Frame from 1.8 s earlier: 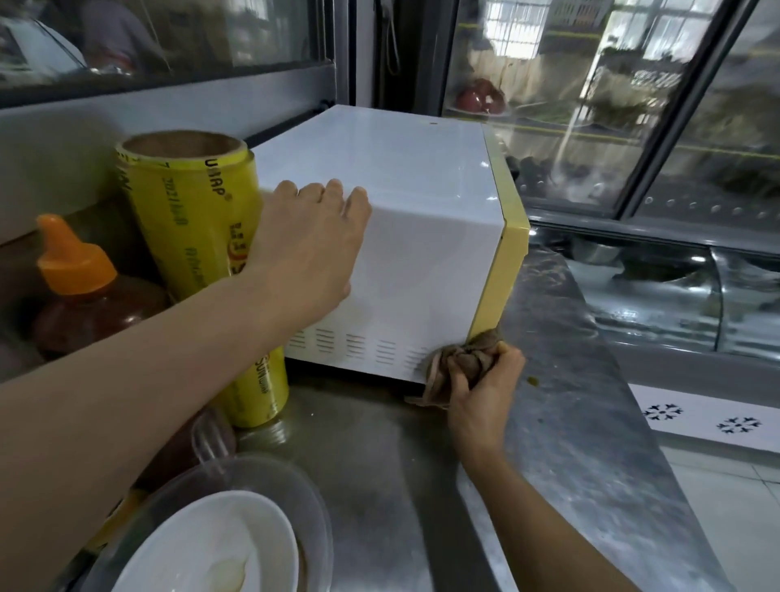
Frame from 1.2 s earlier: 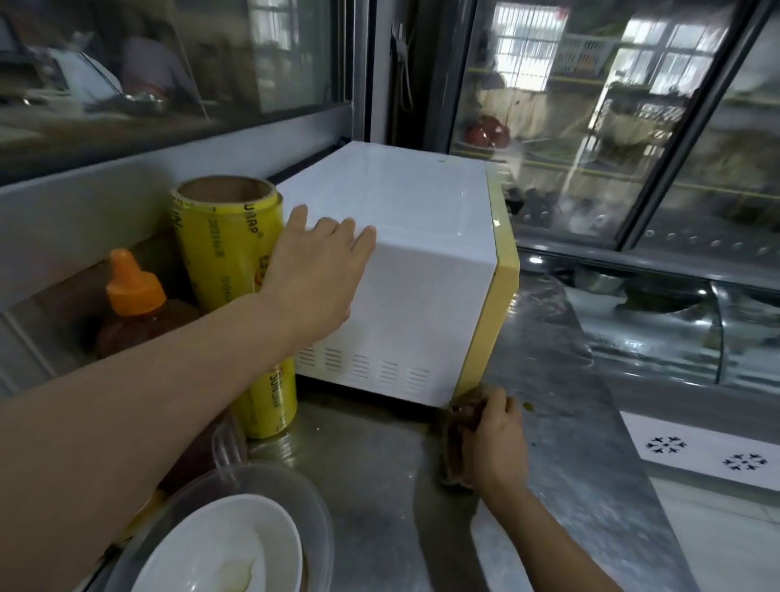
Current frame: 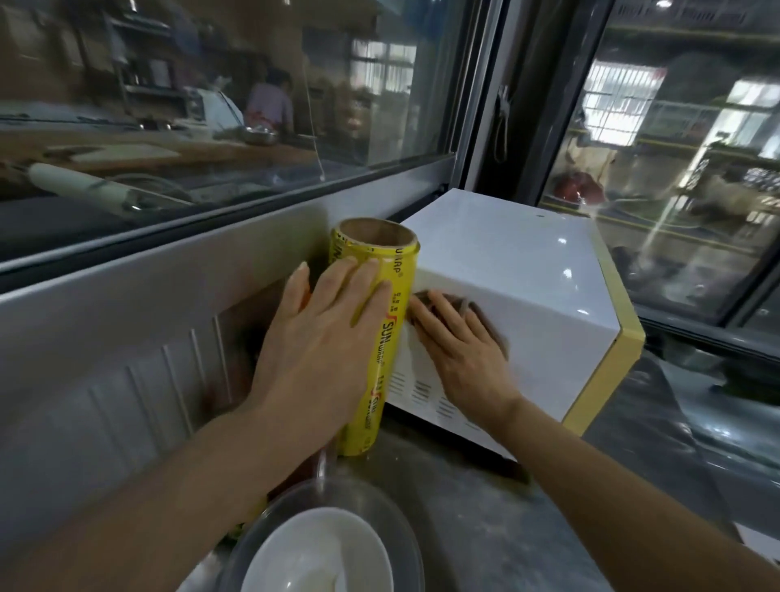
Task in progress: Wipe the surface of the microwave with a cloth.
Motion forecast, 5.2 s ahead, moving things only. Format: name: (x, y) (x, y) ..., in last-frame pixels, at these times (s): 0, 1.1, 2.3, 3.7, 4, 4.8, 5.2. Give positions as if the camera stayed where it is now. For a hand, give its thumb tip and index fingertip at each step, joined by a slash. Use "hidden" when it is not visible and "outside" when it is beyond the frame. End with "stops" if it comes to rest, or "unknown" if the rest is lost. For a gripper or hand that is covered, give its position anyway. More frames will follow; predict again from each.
brown cleaning cloth: (457, 311) (631, 520) (648, 477) (597, 378) (636, 378) outside outside
left hand: (352, 369)/(374, 290) (456, 562)/(446, 420) outside/(662, 534) (666, 441)/(637, 380) (677, 412)/(644, 363) outside outside
right hand: (438, 357)/(417, 319) outside/(635, 549) (666, 495)/(639, 452) (606, 375)/(582, 365) (642, 368)/(619, 361) outside outside

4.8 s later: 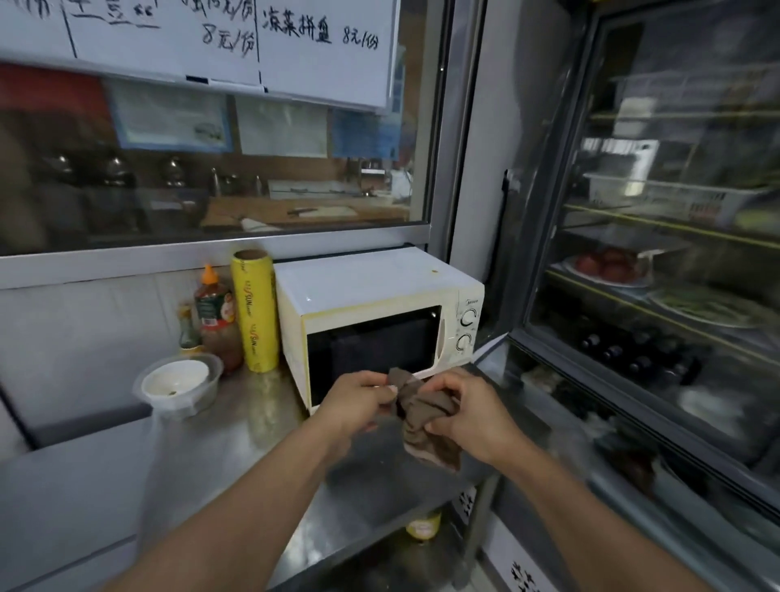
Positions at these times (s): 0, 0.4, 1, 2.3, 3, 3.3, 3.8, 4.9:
brown cleaning cloth: (425, 419) (459, 438) (549, 432) (534, 443) (532, 460) (530, 526) (507, 583) (432, 565)
left hand: (396, 390)/(399, 388) (409, 388)/(417, 402) (510, 392)/(532, 412) (508, 429)/(503, 407) (513, 437)/(516, 421) (504, 519)/(492, 533) outside/(488, 590) (440, 581)/(411, 565)
right hand: (422, 427)/(417, 393) (499, 411)/(489, 387) (593, 387)/(585, 393) (562, 394)/(567, 397) (556, 459)/(525, 440) (556, 510)/(526, 485) (517, 568)/(513, 559) (451, 574)/(438, 545)

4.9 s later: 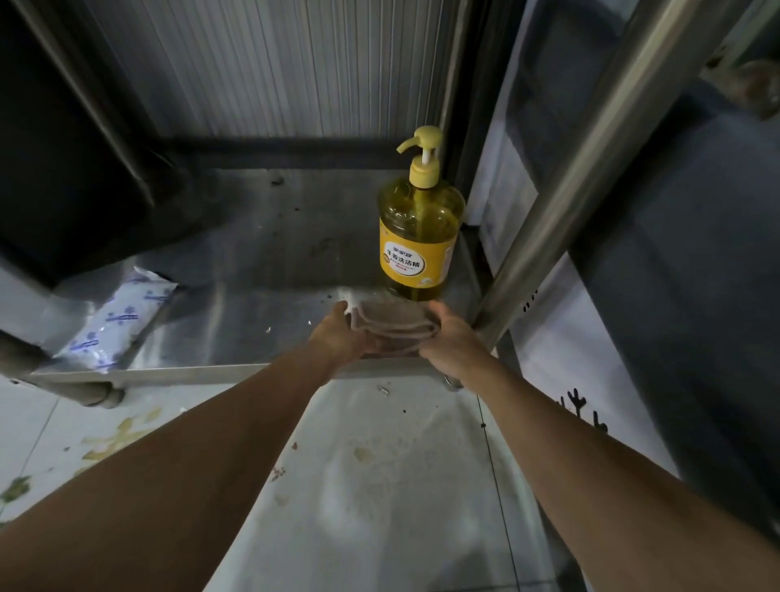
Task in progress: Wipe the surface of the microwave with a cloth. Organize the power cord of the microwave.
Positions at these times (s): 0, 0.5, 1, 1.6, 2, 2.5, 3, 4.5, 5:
brown cleaning cloth: (390, 322) (406, 299) (541, 55) (541, 55) (541, 55) hidden hidden hidden hidden
left hand: (385, 348)/(350, 306) (387, 346)/(362, 291) unknown
right hand: (420, 350)/(419, 300) (450, 360)/(475, 282) unknown

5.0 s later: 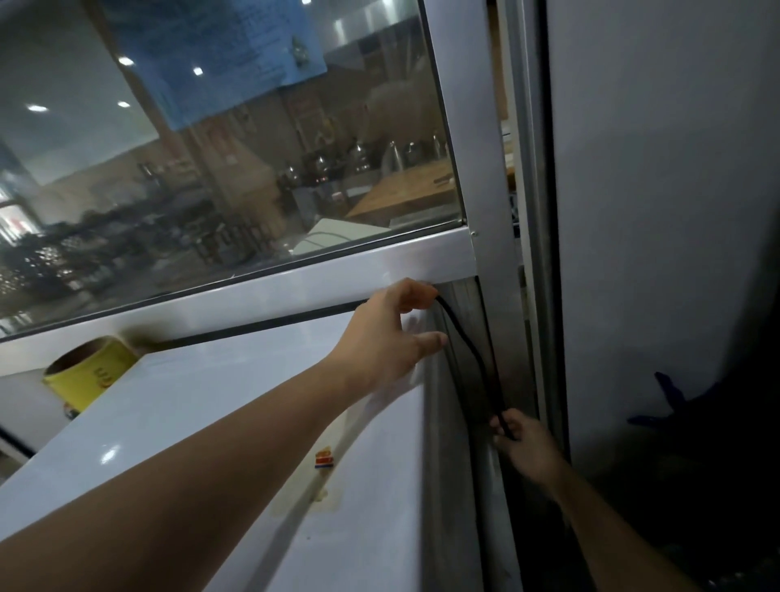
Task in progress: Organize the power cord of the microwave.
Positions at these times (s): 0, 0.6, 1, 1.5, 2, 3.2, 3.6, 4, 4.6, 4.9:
black microwave power cord: (480, 363) (563, 315) (584, 236) (562, 209) (546, 145) hidden hidden hidden hidden hidden
left hand: (445, 332)/(437, 290) (470, 323)/(465, 265) (536, 261)/(532, 222) (448, 191)/(442, 197) (361, 166)/(365, 169) outside unknown
right hand: (499, 444)/(492, 432) (627, 368)/(623, 366) (622, 247)/(617, 261) (544, 272)/(545, 223) (605, 275)/(593, 293) unknown

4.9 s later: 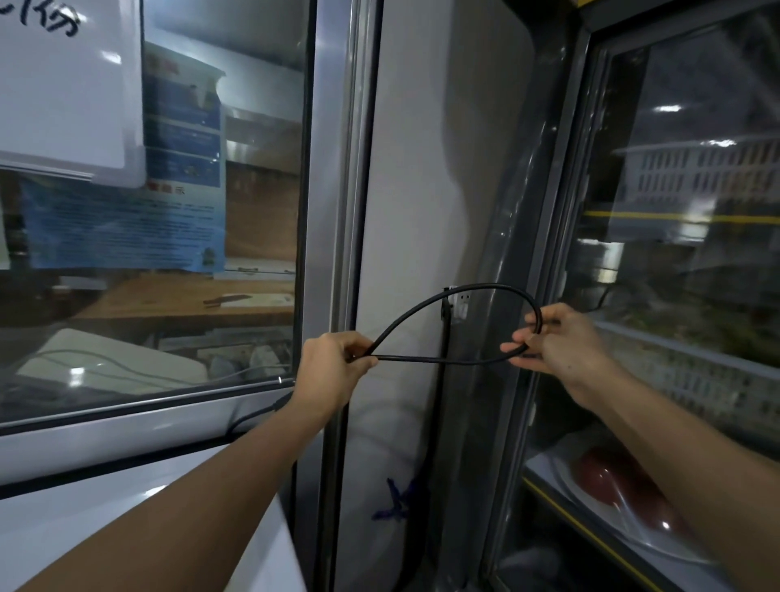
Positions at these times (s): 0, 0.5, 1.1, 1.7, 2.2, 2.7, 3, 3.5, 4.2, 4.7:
black microwave power cord: (497, 287) (419, 332) (398, 369) (338, 392) (339, 406) (341, 397) (337, 390) (324, 409) (311, 426) (305, 427)
left hand: (376, 356)/(373, 341) (376, 358)/(377, 346) (332, 389)/(334, 386) (326, 386)/(325, 385) (327, 388)/(325, 387) (300, 398)/(302, 376) (270, 419)/(270, 407) (259, 425)/(263, 399) (238, 436)/(241, 418) (238, 429)/(241, 410)
right hand: (526, 336)/(524, 321) (415, 343)/(412, 308) (434, 359)/(429, 350) (326, 408)/(365, 382) (337, 412)/(347, 402) (350, 409)/(349, 407) (350, 406)/(351, 409) (329, 427)/(335, 436) (304, 483)/(299, 481) (296, 489)/(291, 496)

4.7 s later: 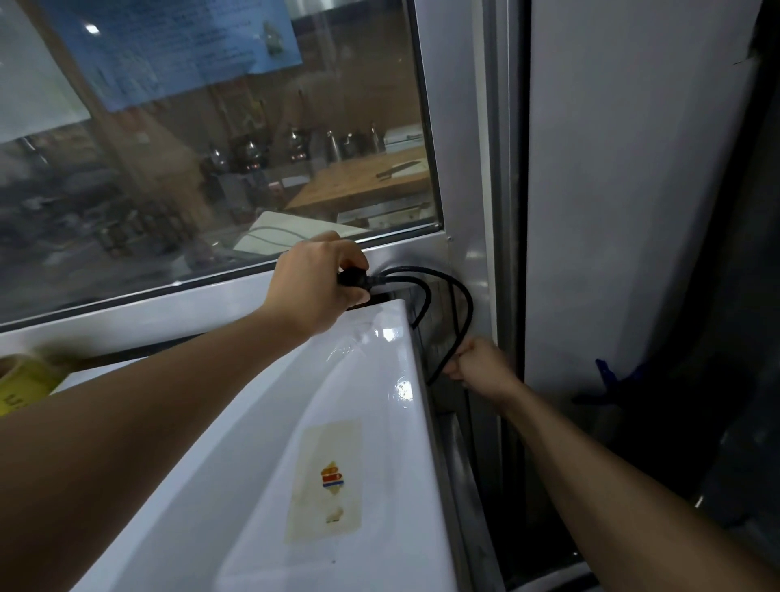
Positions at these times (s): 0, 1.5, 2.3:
left hand: (364, 290)/(364, 267) (346, 306)/(346, 286) (334, 303)/(343, 287)
right hand: (461, 362)/(454, 369) (477, 407)/(465, 378) (455, 376)/(473, 323)

